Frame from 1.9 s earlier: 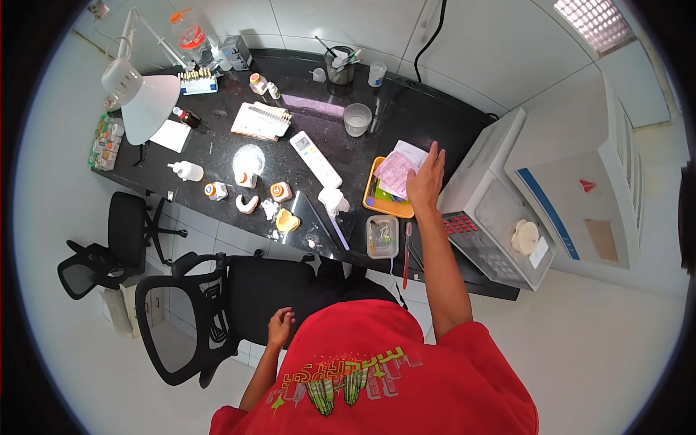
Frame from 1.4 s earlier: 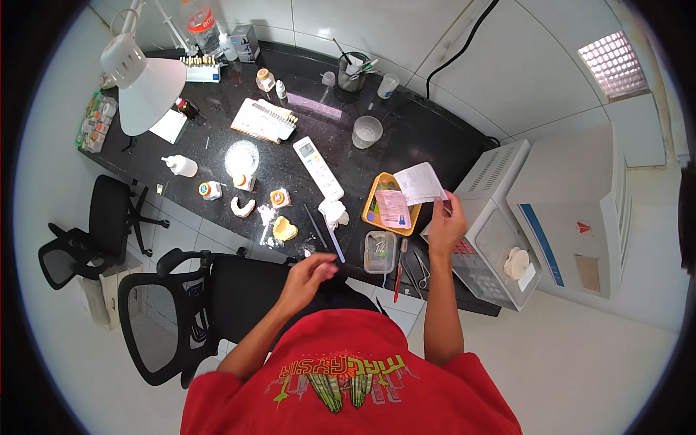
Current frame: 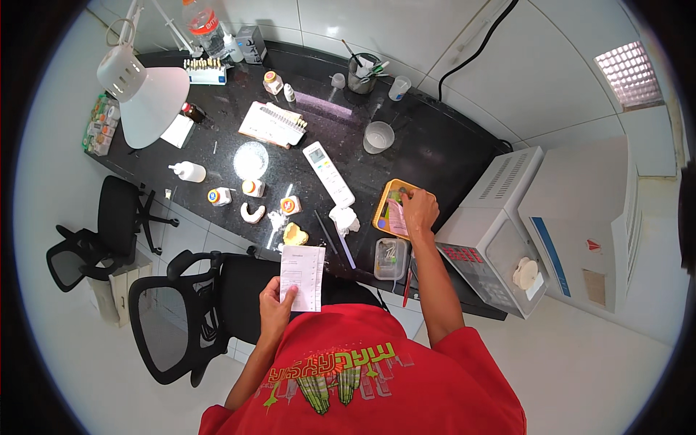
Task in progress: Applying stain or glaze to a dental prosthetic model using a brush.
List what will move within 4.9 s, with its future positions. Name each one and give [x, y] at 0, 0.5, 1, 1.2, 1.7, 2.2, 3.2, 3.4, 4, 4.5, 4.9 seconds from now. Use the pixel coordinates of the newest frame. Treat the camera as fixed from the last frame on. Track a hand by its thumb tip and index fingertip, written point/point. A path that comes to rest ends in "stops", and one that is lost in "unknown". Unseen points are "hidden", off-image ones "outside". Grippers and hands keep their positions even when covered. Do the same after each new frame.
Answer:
white paper slip: [302, 277] [360, 230] [416, 207] stops
small clear plastic bag with a tooth: hidden [423, 196] [447, 233] [428, 251] [402, 307] [390, 345] [300, 286] [273, 277] [248, 276] [274, 268] [267, 285]
left hand: [295, 287]/[295, 283] [348, 239]/[345, 234] [410, 222]/[408, 193] [407, 257]/[417, 228] [373, 313]/[377, 302] [374, 352]/[378, 342] [280, 283]/[286, 276] [279, 291]/[281, 285] [271, 301]/[271, 300] [286, 247]/[290, 255] [255, 280]/[261, 282]
right hand: [403, 196]/[411, 194] [432, 194]/[437, 192] [466, 229]/[467, 222] [450, 244]/[454, 234] [411, 309]/[422, 282] [394, 350]/[401, 327] [307, 289]/[314, 272] [279, 280]/[285, 264] [253, 279]/[254, 265] [279, 270]/[283, 264] [268, 287]/[281, 277]

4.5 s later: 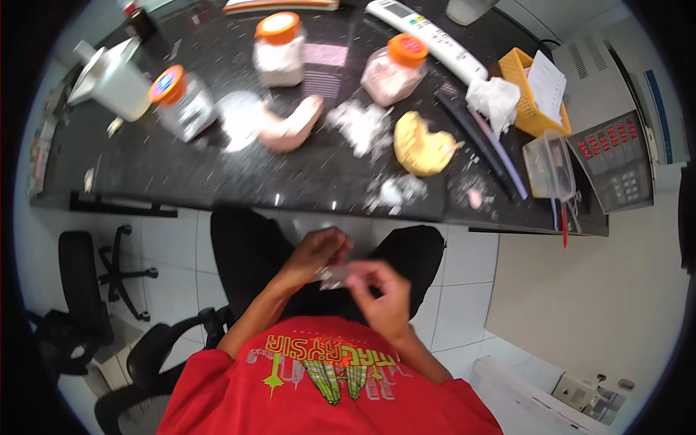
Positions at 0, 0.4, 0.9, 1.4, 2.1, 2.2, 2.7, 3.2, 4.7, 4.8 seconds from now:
small clear plastic bag with a tooth: [337, 277] [353, 315] [335, 302] [326, 296] [115, 218] [80, 175] [248, 2] outside [174, 167] [184, 233]
left hand: [341, 235]/[349, 249] [323, 313]/[334, 313] [303, 293]/[321, 299] [293, 294]/[308, 293] [107, 213]/[103, 205] [81, 169]/[72, 157] [235, 12]/[239, 2] [281, 2]/outside [132, 124]/[153, 109] [157, 206]/[171, 189]
right hand: [350, 279]/[354, 264] [357, 319]/[379, 284] [343, 308]/[367, 271] [332, 300]/[355, 264] [430, 67]/[433, 39] outside outside outside unknown

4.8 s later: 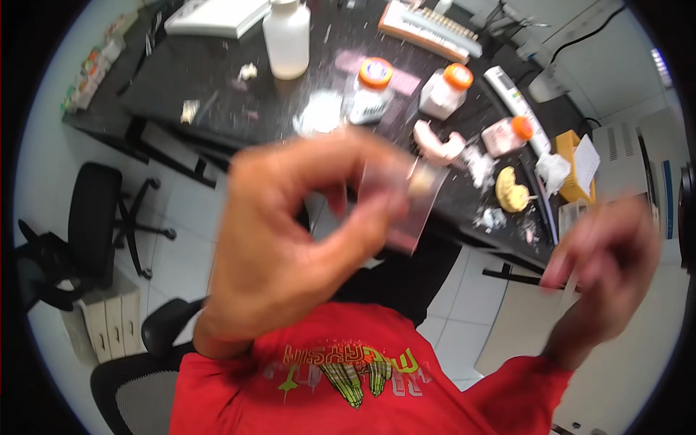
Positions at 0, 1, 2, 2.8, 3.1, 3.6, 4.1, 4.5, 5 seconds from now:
small clear plastic bag with a tooth: [402, 201] [343, 267] [346, 272] [351, 279] [354, 281] [355, 277] [359, 279] [361, 285] [362, 285]
tooth shade tab: hidden [358, 259] [355, 262] [359, 269] [362, 272] [363, 269] [367, 271] [370, 277] [370, 276]
left hand: [386, 172]/[393, 164] [342, 264]/[347, 251] [349, 275]/[349, 253] [344, 271]/[353, 260] [347, 274]/[358, 264] [347, 270]/[359, 262] [347, 267]/[360, 258] [348, 272]/[362, 266] [351, 273]/[364, 265]
right hand: [571, 218]/[564, 193] [361, 264]/[368, 254] [361, 270]/[367, 255] [366, 276]/[373, 262] [369, 279]/[378, 266] [369, 277]/[377, 265] [385, 272]/[380, 260] [386, 280]/[383, 266] [385, 279]/[384, 266]

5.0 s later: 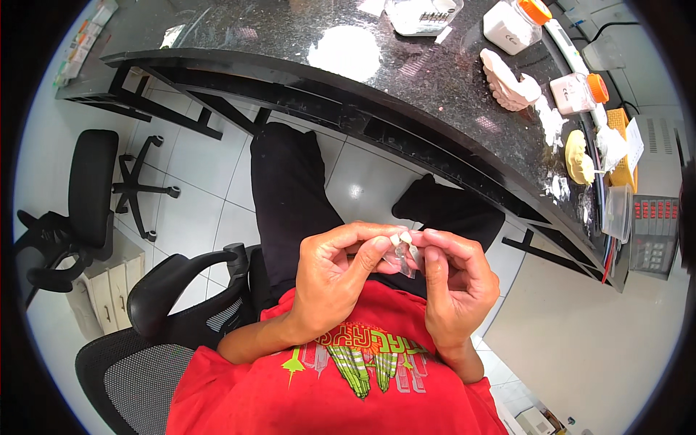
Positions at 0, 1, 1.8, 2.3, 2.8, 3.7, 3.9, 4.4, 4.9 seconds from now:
small clear plastic bag with a tooth: [399, 254] outside hidden hidden hidden hidden hidden hidden hidden
tooth shade tab: [410, 244] [601, 9] outside outside outside hidden hidden hidden hidden

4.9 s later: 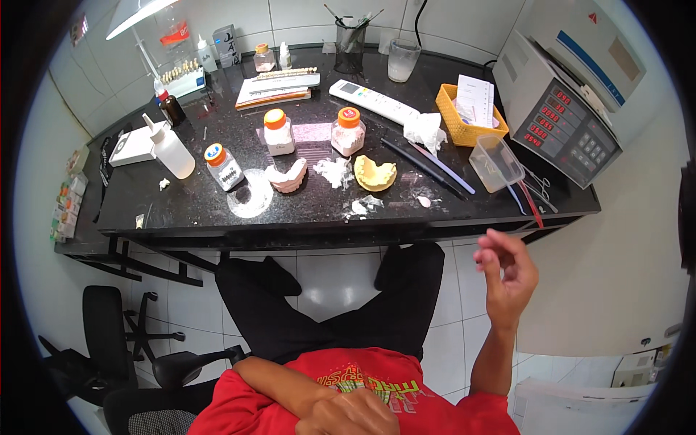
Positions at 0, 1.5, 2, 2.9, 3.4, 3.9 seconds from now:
yellow dental model: [375, 173] [382, 173] [369, 187] [362, 187] [360, 187] [356, 185]
small white stick: hidden [401, 162] [389, 171] [387, 176] [383, 180] [378, 181]
left hand: outside [366, 214]/[339, 165] [377, 218]/[346, 168] [355, 210]/[338, 167] [339, 195]/[343, 172] [337, 195]/[338, 169]
right hand: [488, 250]/[493, 234] [383, 199]/[407, 146] [373, 223]/[414, 151] [375, 223]/[412, 155] [376, 212]/[402, 161] [372, 206]/[391, 163]

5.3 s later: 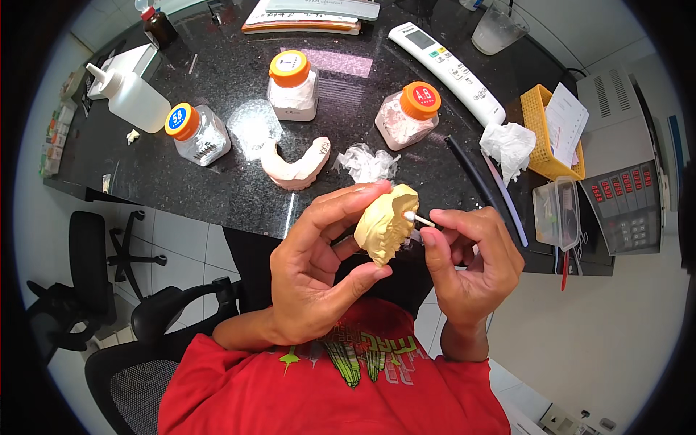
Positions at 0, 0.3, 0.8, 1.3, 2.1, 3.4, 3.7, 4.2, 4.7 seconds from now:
yellow dental model: [387, 223] [387, 223] [387, 223] [385, 221] [364, 207] [342, 228] [291, 268] [226, 228] [232, 232]
small white stick: [424, 221] [424, 222] [421, 221] [421, 222] [448, 186] [424, 143] [424, 143] hidden hidden
pale pink dental model: [295, 167] [295, 167] [295, 167] [295, 167] [295, 167] [295, 167] [295, 167] [278, 176] [289, 174]
right hand: [425, 229]/[440, 212] [422, 226]/[436, 215] [422, 226]/[435, 218] [424, 229]/[439, 223] [466, 194]/[470, 185] [522, 193]/[521, 178] [480, 197]/[470, 174] [322, 184]/[279, 160] [325, 202]/[292, 128]

